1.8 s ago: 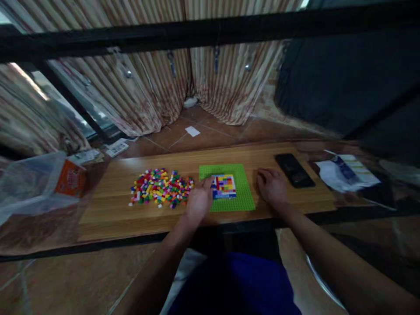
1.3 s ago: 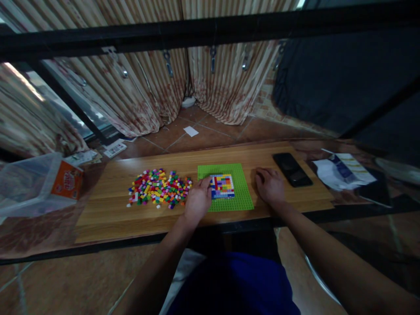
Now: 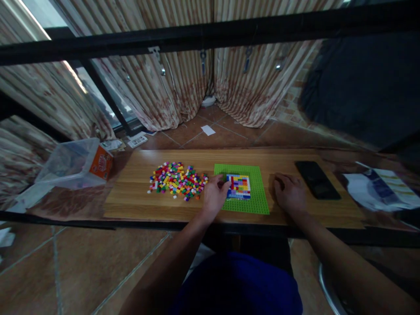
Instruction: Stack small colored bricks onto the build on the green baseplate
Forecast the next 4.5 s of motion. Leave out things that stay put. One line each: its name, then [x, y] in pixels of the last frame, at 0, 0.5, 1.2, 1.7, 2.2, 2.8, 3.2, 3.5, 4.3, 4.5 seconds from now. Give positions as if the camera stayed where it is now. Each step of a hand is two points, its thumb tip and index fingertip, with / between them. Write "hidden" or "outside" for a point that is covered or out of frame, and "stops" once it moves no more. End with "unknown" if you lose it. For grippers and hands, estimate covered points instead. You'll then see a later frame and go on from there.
small white brick: hidden hidden hidden [197, 196] [229, 185] stops
left hand: [228, 182]/[225, 176] [180, 199]/[180, 194] [175, 199]/[177, 198] [196, 196]/[199, 194] [228, 188]/[231, 187] [227, 189]/[230, 184] stops

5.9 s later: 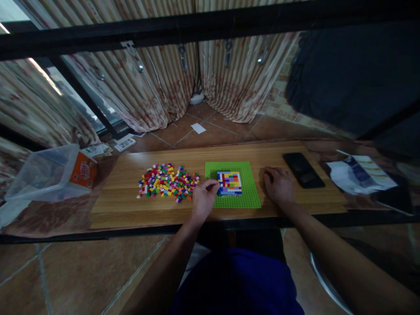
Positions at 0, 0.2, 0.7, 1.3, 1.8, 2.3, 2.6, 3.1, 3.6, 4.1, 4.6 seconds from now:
left hand: [218, 185]/[220, 184] [219, 185]/[221, 184] [219, 184]/[219, 182] [218, 183]/[219, 181] [221, 182]/[221, 179] [222, 181]/[222, 178] [222, 176]/[221, 177] [228, 179]/[223, 178] [223, 182]/[220, 181] [183, 173]/[183, 175] [181, 171]/[183, 172]

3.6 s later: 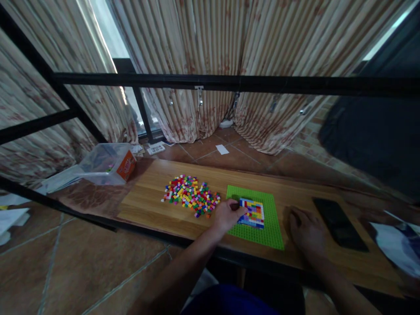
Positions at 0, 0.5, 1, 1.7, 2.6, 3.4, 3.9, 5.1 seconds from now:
small pale brick: hidden hidden hidden [233, 211] [242, 211] [243, 213] hidden hidden
left hand: [246, 209]/[242, 206] [207, 188]/[206, 190] [206, 187]/[206, 188] [236, 215]/[233, 213] [241, 214]/[243, 213] [238, 217]/[246, 216] [236, 220]/[246, 215] [164, 204]/[163, 198]

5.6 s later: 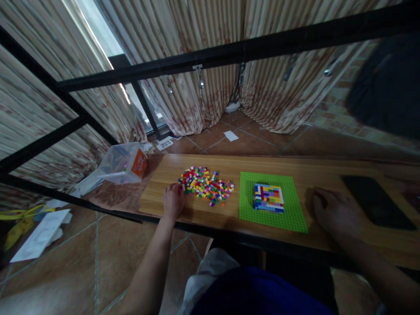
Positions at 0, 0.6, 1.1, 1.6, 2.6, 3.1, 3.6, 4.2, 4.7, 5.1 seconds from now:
white rectangular brick: hidden hidden [189, 182] [201, 188] [213, 197] [209, 188] [208, 189] [213, 187] [210, 188] [212, 183]
left hand: [182, 190]/[183, 187] [183, 189]/[182, 185] [195, 183]/[190, 181] [206, 189]/[202, 185] [214, 192]/[212, 193] [215, 188]/[212, 189] [209, 186]/[210, 183] [216, 188]/[213, 186] [215, 187]/[213, 185] [213, 186]/[213, 181]

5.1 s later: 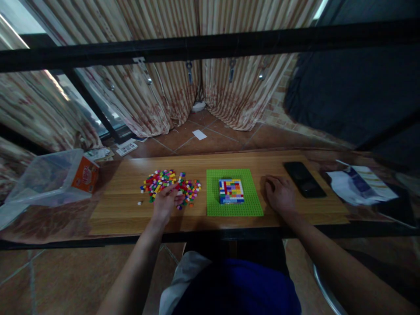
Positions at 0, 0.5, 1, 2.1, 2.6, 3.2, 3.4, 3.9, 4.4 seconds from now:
white rectangular brick: [177, 186] [177, 190] [200, 193] [232, 192] hidden hidden hidden hidden hidden
left hand: [179, 190]/[179, 185] [177, 189]/[178, 187] [203, 195]/[201, 193] [231, 194]/[233, 194] [226, 195]/[223, 184] [227, 191]/[221, 181] [228, 191]/[221, 181] [217, 199]/[212, 189] [150, 203]/[150, 196]

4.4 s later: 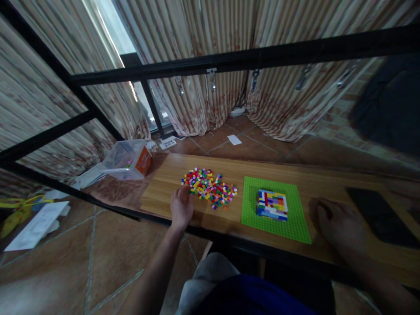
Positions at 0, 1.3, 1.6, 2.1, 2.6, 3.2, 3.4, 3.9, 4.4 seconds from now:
left hand: [190, 194]/[190, 188] [272, 216]/[274, 216] [282, 210]/[283, 210] [284, 210]/[284, 212] [279, 210]/[282, 212] [279, 215]/[283, 212] [275, 217]/[285, 211] [204, 210]/[204, 200] [202, 203]/[203, 196]

